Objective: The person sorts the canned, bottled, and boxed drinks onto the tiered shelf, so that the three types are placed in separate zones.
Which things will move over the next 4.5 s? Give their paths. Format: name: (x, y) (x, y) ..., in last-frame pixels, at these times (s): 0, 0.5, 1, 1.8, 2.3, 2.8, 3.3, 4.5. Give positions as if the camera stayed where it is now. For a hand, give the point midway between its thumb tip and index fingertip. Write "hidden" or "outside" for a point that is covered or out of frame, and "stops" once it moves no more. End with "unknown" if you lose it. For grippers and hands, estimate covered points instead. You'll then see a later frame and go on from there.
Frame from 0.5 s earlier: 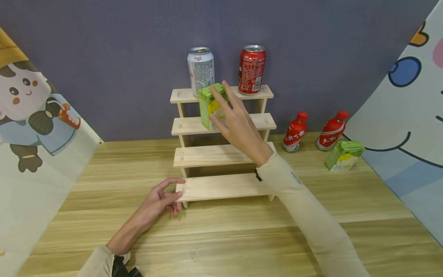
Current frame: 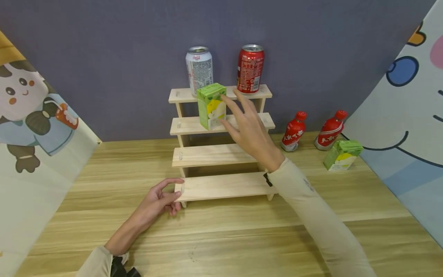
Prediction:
right hand: (223, 108) (234, 120) (256, 134) (286, 145) (309, 140) (328, 138) (341, 140) (345, 144)

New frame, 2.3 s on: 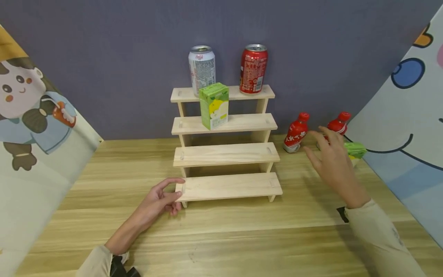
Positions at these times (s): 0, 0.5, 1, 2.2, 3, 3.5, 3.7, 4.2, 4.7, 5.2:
green juice carton: (354, 153) (345, 155) (339, 156) (339, 156) (338, 156) (338, 156) (338, 156) (335, 154) (329, 151) (324, 145)
right hand: (312, 142) (332, 140) (344, 142) (348, 146) (345, 149) (344, 149) (343, 149) (340, 145) (334, 142) (329, 136)

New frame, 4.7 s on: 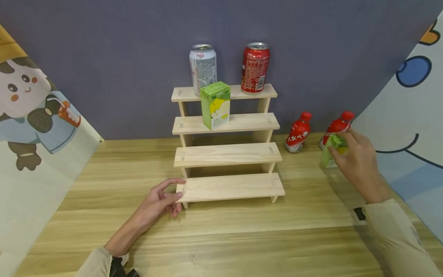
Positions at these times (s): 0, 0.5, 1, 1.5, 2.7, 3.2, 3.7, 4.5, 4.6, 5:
green juice carton: (334, 151) (328, 144) (323, 135) (317, 130) (284, 108) (266, 103) (256, 103) stops
right hand: (338, 142) (333, 136) (328, 126) (321, 119) (282, 92) (262, 89) (251, 88) (248, 91) stops

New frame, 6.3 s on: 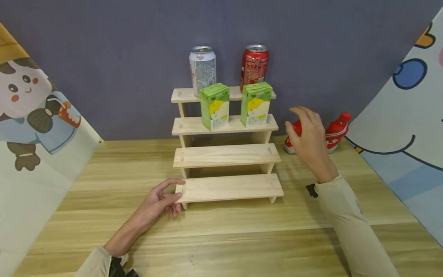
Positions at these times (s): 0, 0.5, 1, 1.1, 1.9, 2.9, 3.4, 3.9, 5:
red plastic drink bottle: (293, 135) (293, 135) (293, 135) (293, 135) (296, 132) (296, 132) (295, 132) (294, 131) (293, 120)
right hand: (291, 116) (299, 117) (304, 120) (305, 120) (302, 124) (303, 124) (303, 124) (302, 123) (301, 113)

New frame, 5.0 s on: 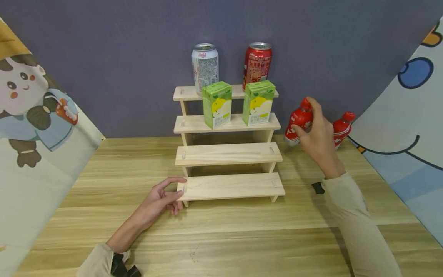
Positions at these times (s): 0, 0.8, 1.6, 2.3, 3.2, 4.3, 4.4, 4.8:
red plastic drink bottle: (299, 122) (301, 118) (284, 121) (252, 124) (219, 129) (211, 132) stops
right hand: (304, 112) (306, 107) (288, 111) (251, 115) (214, 118) (207, 120) (207, 121) (214, 122)

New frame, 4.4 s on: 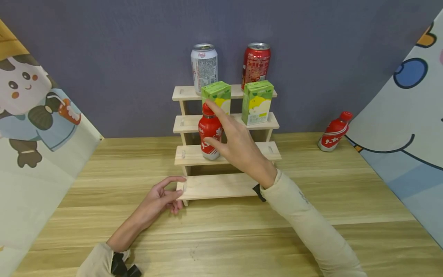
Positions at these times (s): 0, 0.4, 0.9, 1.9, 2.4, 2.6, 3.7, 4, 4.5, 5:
right hand: (206, 120) (213, 121) (231, 123) (281, 120) (309, 112) (320, 110) (348, 119) stops

